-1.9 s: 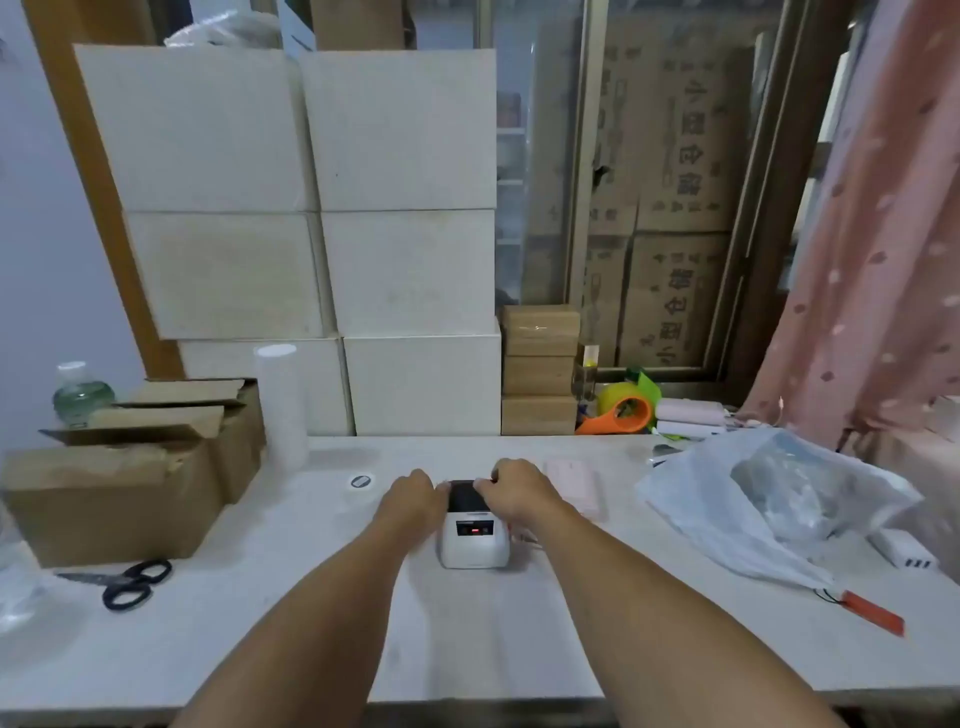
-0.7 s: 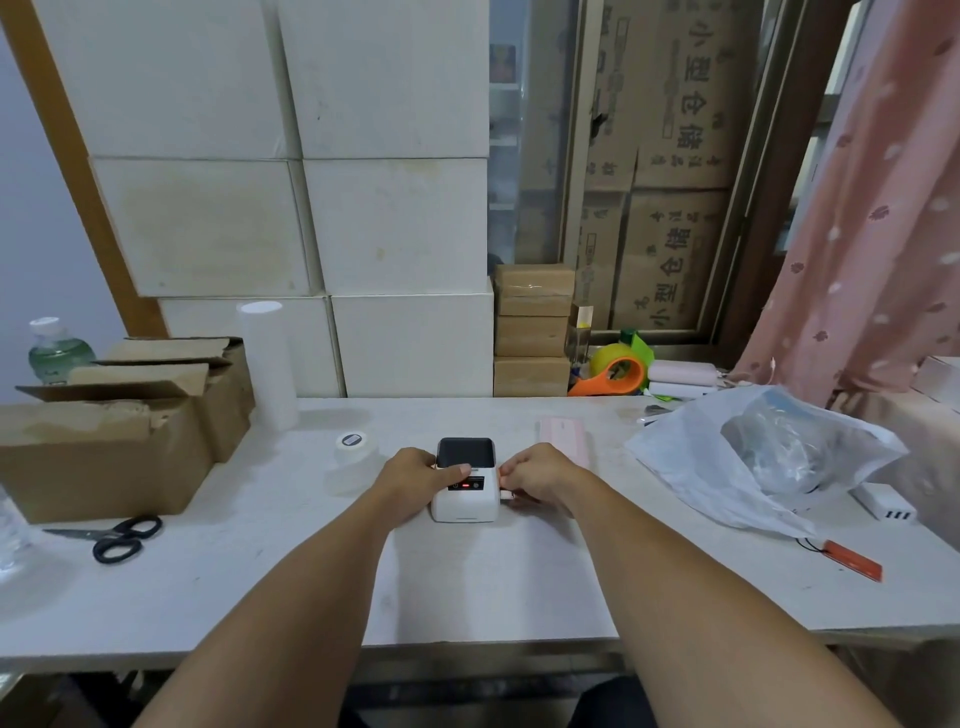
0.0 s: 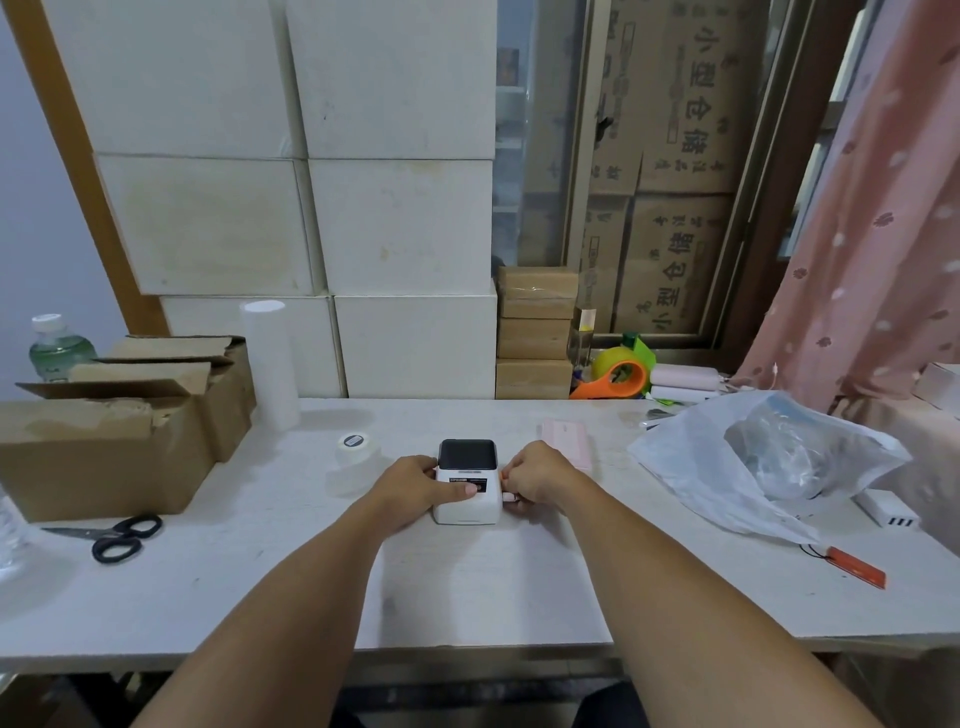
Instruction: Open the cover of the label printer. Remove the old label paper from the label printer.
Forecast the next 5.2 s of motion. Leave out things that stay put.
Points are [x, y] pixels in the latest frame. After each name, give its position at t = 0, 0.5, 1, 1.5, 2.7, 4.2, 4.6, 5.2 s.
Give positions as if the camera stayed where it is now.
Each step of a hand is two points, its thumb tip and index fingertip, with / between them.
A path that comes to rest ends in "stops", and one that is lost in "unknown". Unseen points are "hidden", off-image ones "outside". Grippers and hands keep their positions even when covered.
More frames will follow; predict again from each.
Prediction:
small, nearly used-up label roll: hidden hidden hidden [466, 455] [465, 454] [465, 437] [545, 412] hidden
left hand: [477, 493]/[463, 482] [477, 491]/[451, 471] [456, 456]/[445, 476] [424, 445]/[432, 442] [436, 414]/[436, 430] [466, 475]/[441, 455] stops
right hand: [519, 489]/[507, 494] [517, 486]/[505, 493] [514, 466]/[496, 462] [511, 437]/[496, 433] [469, 440]/[491, 452] [471, 440]/[462, 438] [541, 413]/[544, 401] [614, 458]/[627, 453]

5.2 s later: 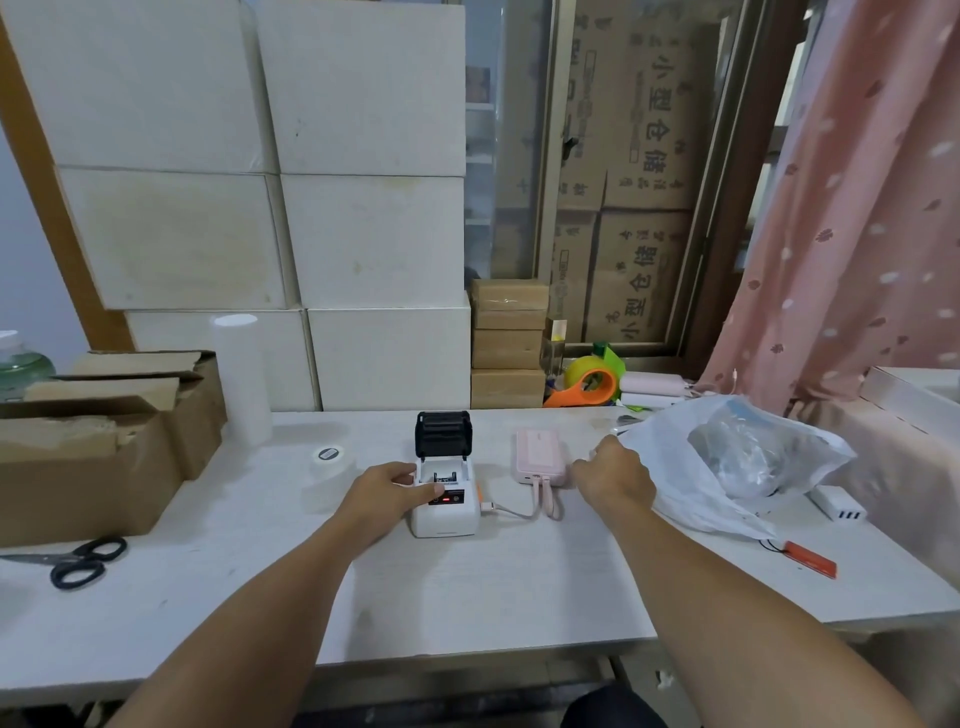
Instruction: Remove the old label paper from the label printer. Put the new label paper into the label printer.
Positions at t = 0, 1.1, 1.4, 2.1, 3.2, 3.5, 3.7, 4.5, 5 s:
full white label paper roll: [329, 465] [329, 465] [329, 465] [333, 458] [357, 467] [371, 426] [427, 415] [453, 400] [445, 405]
left hand: [446, 485]/[420, 472] [328, 445]/[318, 431] [323, 464]/[321, 429] [340, 457]/[335, 453] [351, 455]/[334, 445] [390, 415]/[378, 412] [417, 399]/[402, 402] [479, 411]/[443, 400] [458, 423]/[438, 419]
right hand: [586, 464]/[598, 458] [487, 392]/[494, 415] [482, 391]/[486, 415] [507, 403]/[510, 430] [466, 408]/[469, 435] [451, 404]/[446, 434] [447, 395]/[441, 416] [463, 394]/[473, 401] [446, 406]/[459, 419]

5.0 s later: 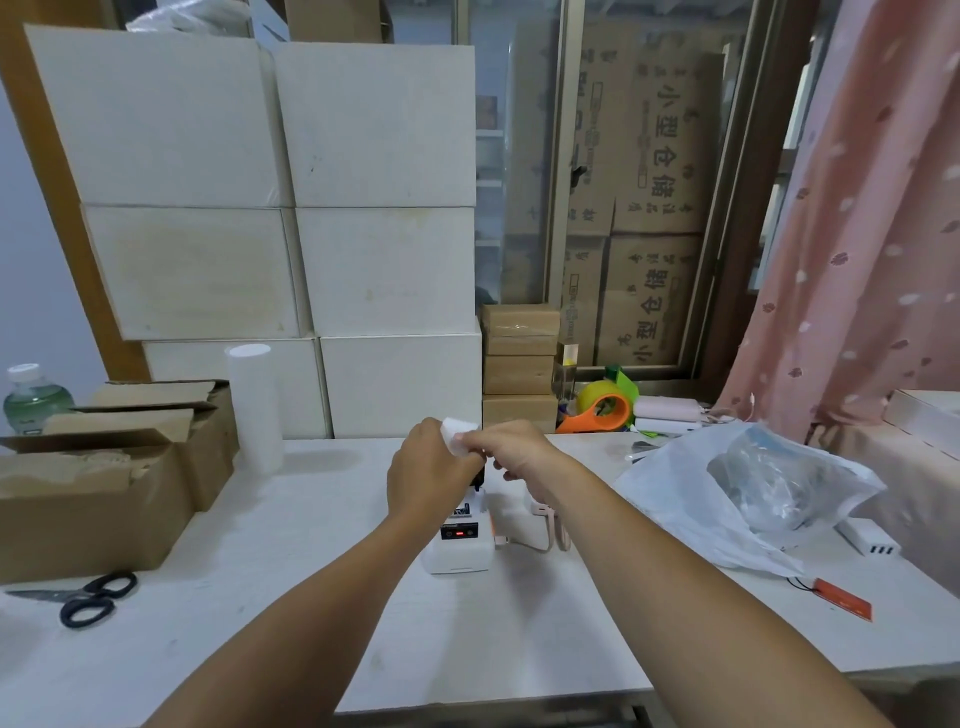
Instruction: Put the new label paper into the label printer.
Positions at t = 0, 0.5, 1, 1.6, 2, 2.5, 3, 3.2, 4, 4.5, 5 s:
full white label paper roll: [458, 437] [464, 432] [458, 441] [460, 448] [454, 450] [462, 460] [459, 468] [461, 478] [461, 489] [466, 490] [459, 502]
left hand: [471, 455]/[451, 450] [485, 438]/[451, 446] [476, 448]/[442, 457] [479, 452]/[443, 453] [464, 461]/[435, 447] [475, 483]/[450, 437] [447, 489]/[458, 459] [450, 498]/[459, 468] [440, 494]/[427, 508] [452, 503]/[428, 509] [440, 506]/[435, 510]
right hand: [458, 437]/[471, 450] [466, 422]/[475, 435] [456, 442]/[468, 440] [455, 449]/[470, 449] [451, 457]/[462, 459] [458, 458]/[470, 461] [458, 453]/[468, 466] [463, 472]/[476, 480] [467, 482]/[489, 488] [470, 483]/[492, 487] [464, 502]/[481, 505]

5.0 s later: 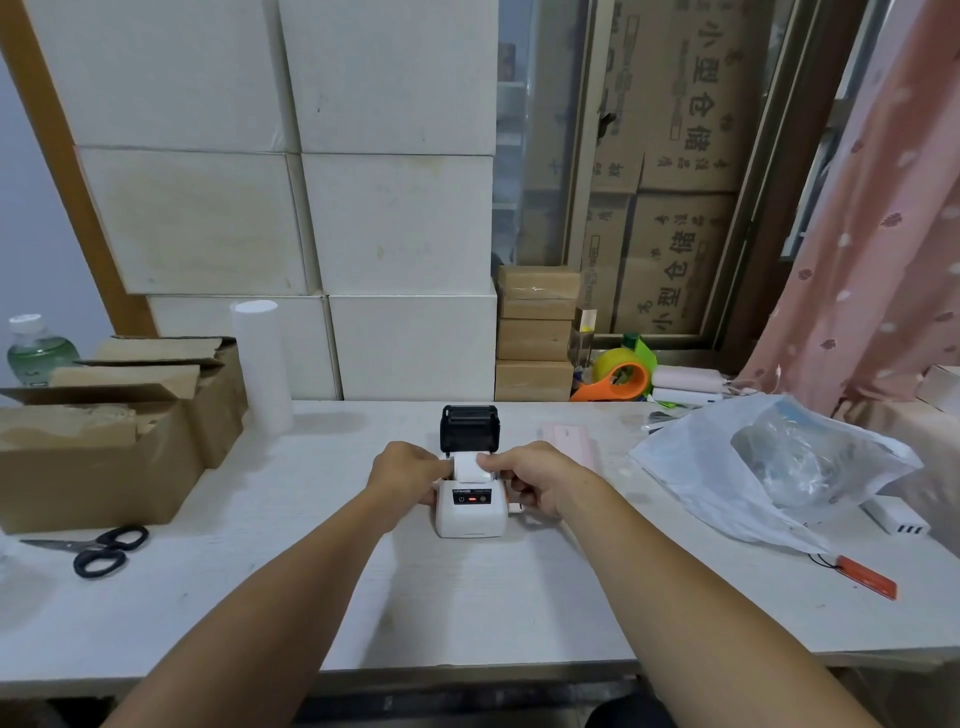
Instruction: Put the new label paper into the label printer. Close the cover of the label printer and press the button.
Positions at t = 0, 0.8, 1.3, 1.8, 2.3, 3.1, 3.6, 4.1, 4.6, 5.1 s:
left hand: [452, 470]/[446, 474] [449, 473]/[443, 477] [448, 448]/[451, 456] [439, 452]/[449, 441] [447, 453]/[459, 442] [442, 461]/[454, 459] [459, 458]/[458, 455] [456, 459]/[460, 459] stops
right hand: [476, 467]/[493, 471] [469, 471]/[479, 477] [475, 472]/[488, 471] [489, 448]/[478, 447] [491, 451]/[478, 444] [481, 476]/[483, 462] [477, 474]/[479, 456] [479, 470]/[480, 451] [478, 468]/[480, 454] [509, 419]/[508, 416]

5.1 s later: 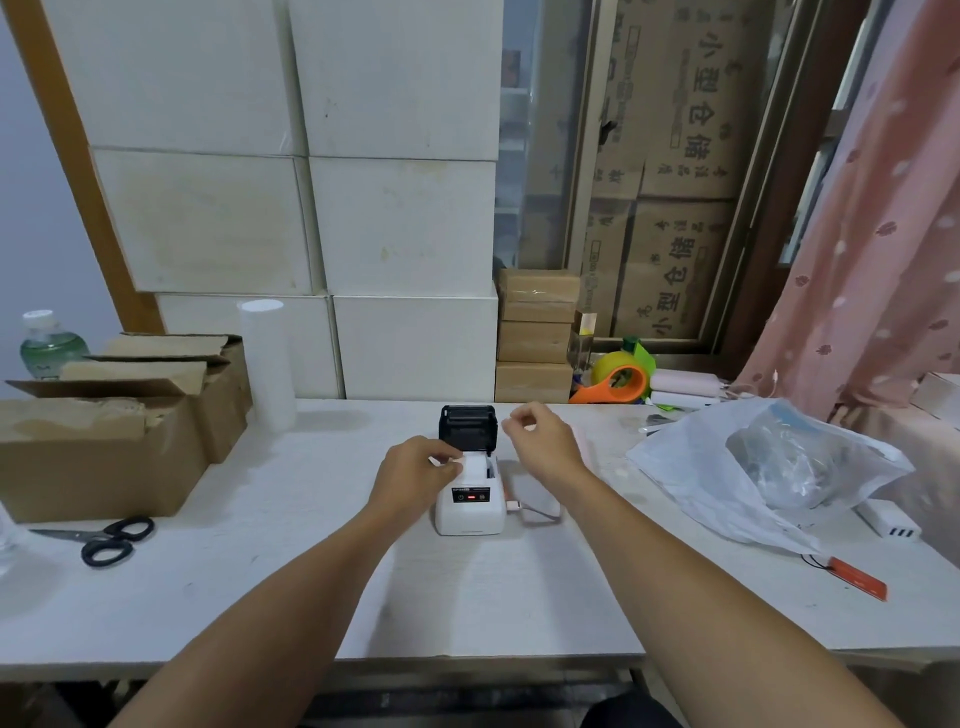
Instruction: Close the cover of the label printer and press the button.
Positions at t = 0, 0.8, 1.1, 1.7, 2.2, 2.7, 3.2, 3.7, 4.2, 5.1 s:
left hand: [455, 464]/[459, 457] [447, 462]/[456, 458] [461, 467]/[464, 459] [459, 474]/[466, 454] [458, 477]/[467, 458] [458, 477]/[466, 460] [464, 518]/[448, 440] [462, 518]/[456, 461] stops
right hand: [508, 419]/[507, 416] [489, 423]/[492, 436] [484, 455]/[489, 455] [482, 470]/[485, 464] [484, 477]/[489, 471] [483, 477]/[493, 474] [476, 486]/[488, 488] [479, 491]/[490, 484] [470, 496]/[489, 479] [479, 498]/[489, 479]

